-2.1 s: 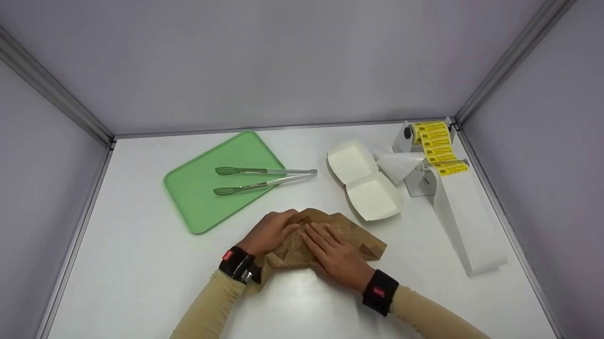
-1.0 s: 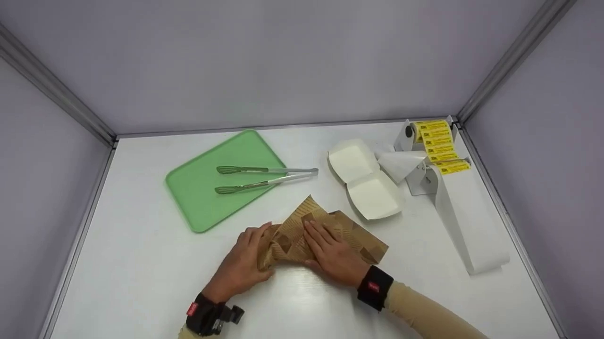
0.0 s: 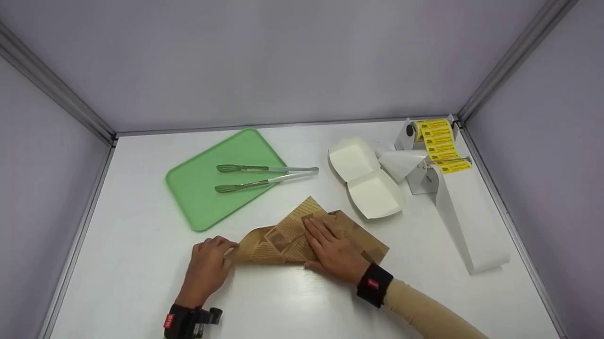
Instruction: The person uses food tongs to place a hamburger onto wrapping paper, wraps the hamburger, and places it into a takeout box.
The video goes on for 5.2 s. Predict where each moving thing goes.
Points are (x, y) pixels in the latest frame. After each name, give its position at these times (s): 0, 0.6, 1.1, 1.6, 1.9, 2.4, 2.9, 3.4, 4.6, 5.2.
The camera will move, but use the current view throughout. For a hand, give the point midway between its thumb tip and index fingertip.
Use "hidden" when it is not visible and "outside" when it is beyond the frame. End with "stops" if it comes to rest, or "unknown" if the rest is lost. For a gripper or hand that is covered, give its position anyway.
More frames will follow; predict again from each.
left hand: (237, 250) (257, 255) (294, 218) (300, 217) (296, 215) (293, 208) (305, 226) (313, 232) (316, 237) (316, 238)
right hand: (305, 245) (304, 242) (304, 244) (305, 244) (309, 246) (307, 243) (307, 244) (313, 250) (371, 236) (369, 246)

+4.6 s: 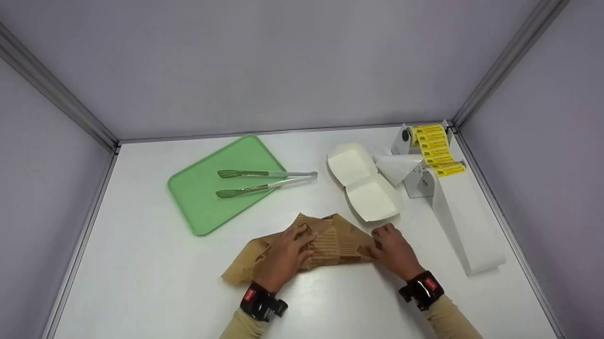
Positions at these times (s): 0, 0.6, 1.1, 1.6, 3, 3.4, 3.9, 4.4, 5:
hamburger in brown wrapping paper: (310, 244) (309, 245) (309, 245) (309, 245) (299, 250) stops
right hand: (369, 239) (368, 249) (376, 251) (375, 251) (325, 226) (313, 228) (306, 234) (305, 241) (309, 232)

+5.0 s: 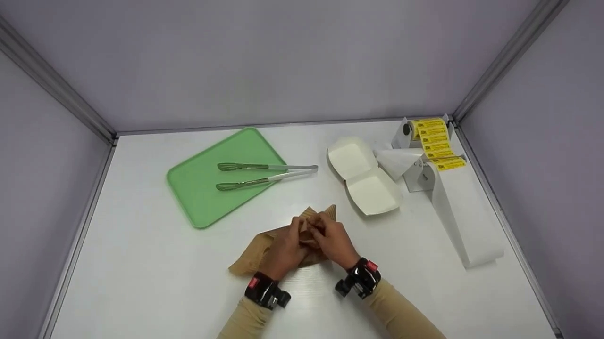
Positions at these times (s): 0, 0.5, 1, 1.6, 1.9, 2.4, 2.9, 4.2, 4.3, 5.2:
hamburger in brown wrapping paper: (299, 243) (299, 243) (297, 244) (295, 244) (295, 245) (295, 245) (297, 242) (309, 234) stops
left hand: (309, 232) (308, 227) (294, 235) (249, 249) (245, 261) (241, 256) (254, 242) (307, 222) (305, 219) (317, 232)

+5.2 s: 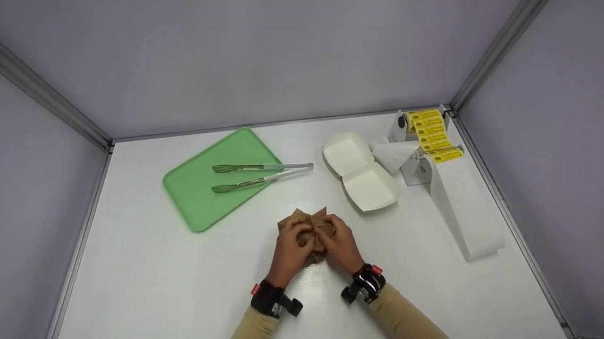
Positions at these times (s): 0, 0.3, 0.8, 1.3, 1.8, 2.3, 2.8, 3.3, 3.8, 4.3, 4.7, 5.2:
yellow sticker label: (448, 154) (448, 154) (448, 154) (448, 154) (448, 154) (448, 154) (437, 157) (438, 157) (439, 155) (440, 154) (452, 150) (468, 150)
right hand: (316, 222) (321, 227) (323, 231) (331, 232) (410, 176) (438, 158) (432, 163) (432, 159) (434, 158) (438, 157) (451, 150) (475, 146)

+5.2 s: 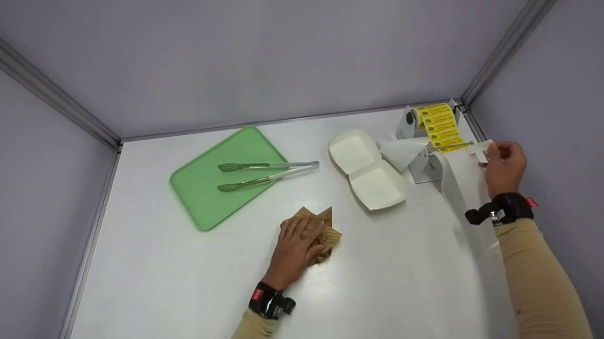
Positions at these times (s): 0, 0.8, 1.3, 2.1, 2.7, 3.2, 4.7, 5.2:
yellow sticker label: (479, 147) (493, 144) (477, 127) (384, 164) (346, 208) (335, 228) (336, 229) (329, 229)
right hand: (488, 143) (499, 141) (468, 139) (399, 164) (357, 201) (343, 219) (346, 224) (338, 229)

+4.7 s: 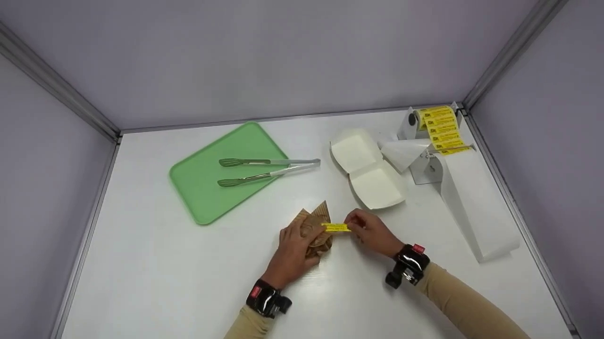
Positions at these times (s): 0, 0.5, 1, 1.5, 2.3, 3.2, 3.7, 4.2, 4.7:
yellow sticker label: (336, 227) (329, 227) (321, 223) (322, 223) (321, 224) (332, 235) hidden hidden hidden
left hand: (323, 239) (322, 235) (319, 234) (320, 233) (321, 233) (323, 232) (311, 230) (315, 231) (321, 232)
right hand: (346, 223) (338, 227) (327, 230) (323, 228) (323, 239) (325, 230) (319, 240) (318, 238) (321, 234)

